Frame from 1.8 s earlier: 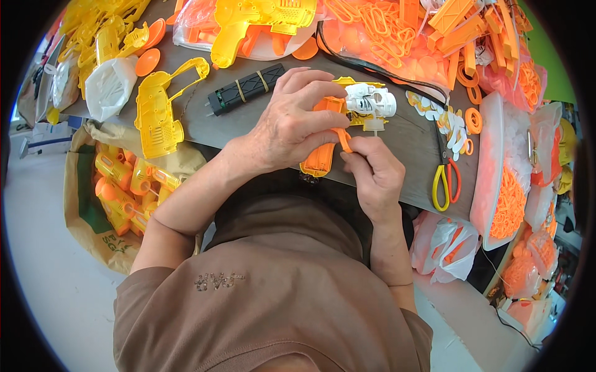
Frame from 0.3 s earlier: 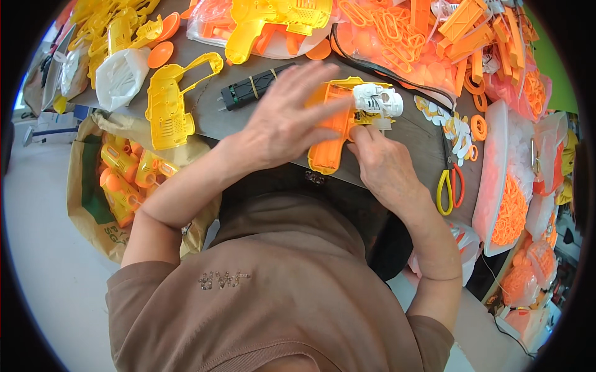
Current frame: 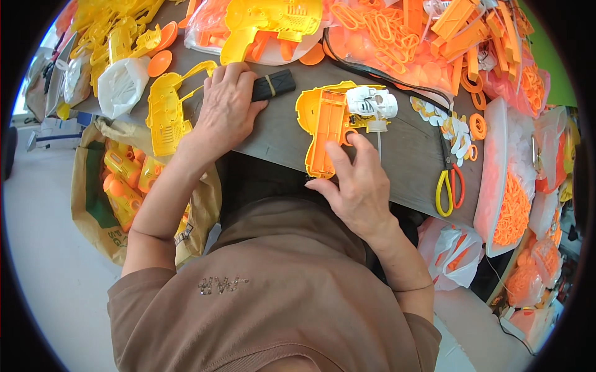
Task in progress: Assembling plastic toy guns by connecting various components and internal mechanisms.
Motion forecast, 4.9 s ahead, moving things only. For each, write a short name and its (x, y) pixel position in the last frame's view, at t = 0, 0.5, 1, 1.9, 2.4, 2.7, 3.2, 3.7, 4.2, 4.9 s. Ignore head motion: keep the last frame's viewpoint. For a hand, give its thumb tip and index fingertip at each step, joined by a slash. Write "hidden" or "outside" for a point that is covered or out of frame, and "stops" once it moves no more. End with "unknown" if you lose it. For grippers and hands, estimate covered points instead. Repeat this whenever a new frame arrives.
black battery pack with rubber bands: (261, 88) (306, 41) (325, 56) (310, 56) (310, 57) (307, 56) (263, 107) (267, 94) stops
yellow gun shell half with open handle frame: (170, 112) (170, 112) (170, 112) (170, 112) (170, 112) (170, 112) (170, 112) (170, 112) (168, 113) (224, 194)
left hand: (261, 105)/(255, 77) (326, 55)/(322, 36) (333, 83)/(330, 47) (319, 86)/(310, 51) (319, 87)/(312, 51) (318, 83)/(311, 47) (265, 116)/(258, 81) (236, 96)/(228, 77) (157, 133)/(155, 114) (186, 181)/(209, 131)
right hand: (316, 185)/(330, 143) (311, 182)/(317, 150) (307, 181)/(314, 148) (302, 181)/(312, 147) (300, 181)/(311, 148) (299, 179)/(310, 147) (302, 174)/(317, 139) (316, 174)/(332, 133) (273, 172)/(261, 147) (303, 200)/(318, 175)

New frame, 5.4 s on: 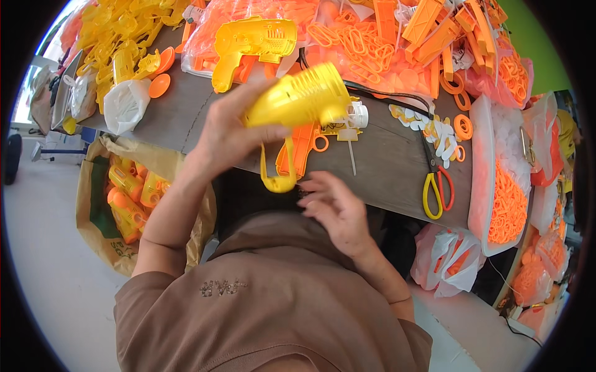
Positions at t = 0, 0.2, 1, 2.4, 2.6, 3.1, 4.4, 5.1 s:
yellow gun shell half with open handle frame: (294, 104) (284, 88) (317, 108) (313, 103) (291, 106) (303, 93) (317, 113) (320, 118)
left hand: (285, 130)/(273, 81) (280, 111)/(268, 74) (310, 131)/(302, 100) (300, 124)/(296, 98) (277, 130)/(278, 101) (287, 114)/(278, 71) (306, 135)/(300, 92) (308, 140)/(305, 97)
right hand: (309, 203)/(308, 179) (366, 150)/(367, 143) (342, 120)/(341, 113) (336, 160)/(340, 130) (307, 157)/(323, 125) (309, 157)/(326, 120) (367, 158)/(368, 151) (350, 131)/(360, 115)

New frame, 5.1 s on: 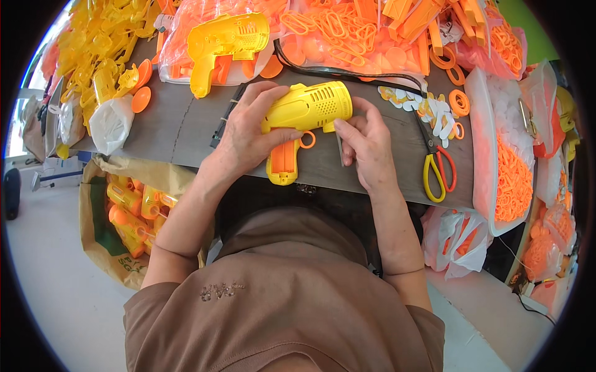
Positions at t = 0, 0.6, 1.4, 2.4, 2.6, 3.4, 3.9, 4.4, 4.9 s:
yellow gun shell half with open handle frame: (305, 110) (321, 167) (338, 189) (309, 130) (239, 129) (228, 134) (251, 143) (253, 125) (259, 139)
yellow toy gun body with orange and white mechanism: (300, 118) (320, 156) (338, 206) (315, 130) (243, 136) (234, 138) (257, 148) (259, 128) (265, 142)
orange ring trigger: (306, 139) hidden hidden hidden (285, 139) (264, 128) (289, 141) (291, 114) (299, 132)
orange dome cap: hidden hidden hidden hidden hidden hidden hidden (370, 142) (355, 159)
left hand: (296, 134)/(286, 90) (298, 204)/(307, 119) (301, 208)/(316, 168) (320, 164)/(328, 80) (237, 146)/(263, 78) (215, 136)/(236, 97) (251, 143)/(257, 102) (252, 117)/(258, 88) (255, 132)/(267, 98)
right hand: (338, 119)/(348, 101) (356, 189)/(403, 125) (336, 233)/(376, 171) (306, 156)/(355, 51) (346, 220)/(360, 123) (348, 115)/(349, 108) (363, 83)/(368, 76) (387, 152)/(374, 146) (367, 162)/(352, 143)

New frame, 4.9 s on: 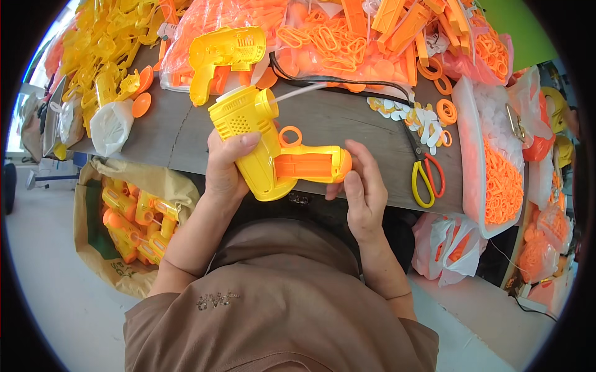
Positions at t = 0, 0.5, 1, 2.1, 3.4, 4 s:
yellow gun shell half with open handle frame: (253, 144) (250, 166) (255, 189) (274, 175) (279, 174) (274, 181)
yellow toy gun body with orange and white mechanism: (259, 146) (256, 166) (260, 190) (280, 176) (285, 175) (280, 181)
orange ring trigger: (291, 137) (292, 168) (286, 192) (306, 176) (311, 172) (306, 181)
orange dome cap: (344, 165) (339, 200) (318, 216) (340, 205) (347, 202) (341, 210)
left hand: (250, 137)/(261, 106) (252, 174)/(265, 120) (264, 200)/(268, 157) (275, 167)/(287, 133) (276, 158)/(289, 126) (273, 170)/(286, 136)
right hand: (355, 167)/(341, 150) (346, 202)/(332, 181) (338, 201)/(350, 167) (436, 133)/(439, 124) (485, 124)/(485, 126) (478, 117)/(478, 113)

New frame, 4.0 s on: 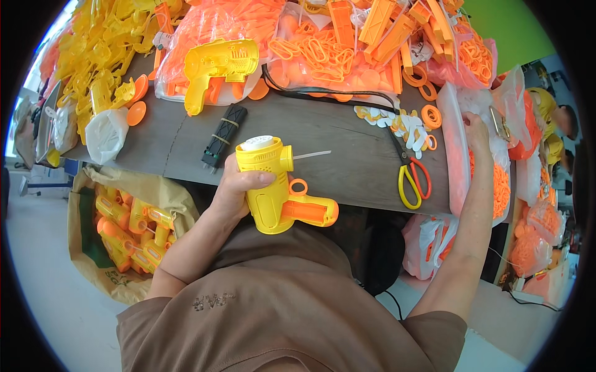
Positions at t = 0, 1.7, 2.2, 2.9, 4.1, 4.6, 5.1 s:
yellow gun shell half with open handle frame: (267, 188) (272, 177) (280, 179) (285, 187) (285, 238) (288, 278) (264, 189)
yellow toy gun body with orange and white mechanism: (273, 188) (278, 178) (285, 180) (289, 187) (287, 216) (290, 250) (269, 188)
orange ring trigger: (298, 187) (306, 178) (313, 180) (316, 190) hidden hidden (296, 194)
orange dome cap: (332, 213) (341, 206) (347, 211) (343, 220) hidden hidden hidden
small orange collar ring: (430, 142) (432, 143) (426, 149) (312, 160) (314, 217) (325, 256) (297, 167)
left hand: (266, 177)/(278, 145) (271, 164)/(282, 131) (280, 164)/(293, 134) (290, 175)/(302, 149) (298, 256)/(294, 189) (295, 276)/(303, 226) (271, 189)/(276, 145)
right hand: (462, 120)/(462, 117) (431, 149)/(434, 147) (424, 157)/(429, 135) (320, 176)/(320, 145) (317, 233)/(328, 202) (318, 267)/(330, 259) (430, 120)/(434, 116)

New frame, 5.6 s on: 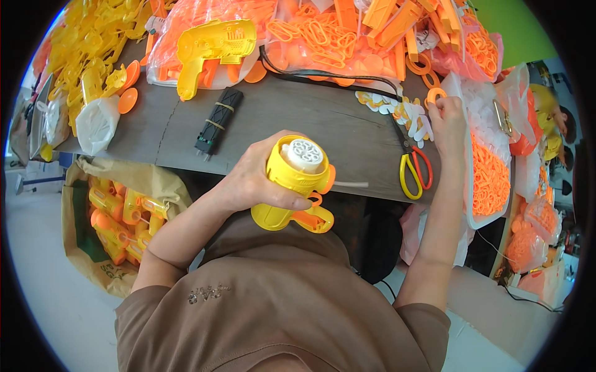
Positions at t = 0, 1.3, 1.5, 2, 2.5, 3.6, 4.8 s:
yellow gun shell half with open handle frame: (286, 189) (291, 198) (287, 202) (281, 228) (279, 232) (274, 177) (294, 158)
yellow toy gun body with orange and white mechanism: (292, 186) (295, 198) (291, 202) (285, 227) (282, 232) (272, 182) (292, 162)
orange ring trigger: (314, 199) (310, 218) (309, 221) (304, 244) (302, 247) (275, 210) (298, 183)
small orange collar ring: (329, 179) (331, 200) (327, 206) (318, 227) (314, 221) (307, 205) (327, 181)
large orange nozzle ring: (436, 97) (311, 169) (309, 174) (295, 200) (286, 204) (323, 159) (344, 144)
left hand: (306, 205)/(312, 148) (313, 217)/(324, 169) (305, 222)/(319, 174) (295, 242)/(313, 193) (294, 242)/(298, 186) (254, 183)/(260, 153) (275, 136)/(285, 111)
right hand: (433, 106)/(438, 107) (320, 190)/(306, 142) (318, 194)/(306, 149) (311, 213)/(287, 183) (292, 233)/(299, 198) (316, 167)/(316, 142) (341, 146)/(336, 125)

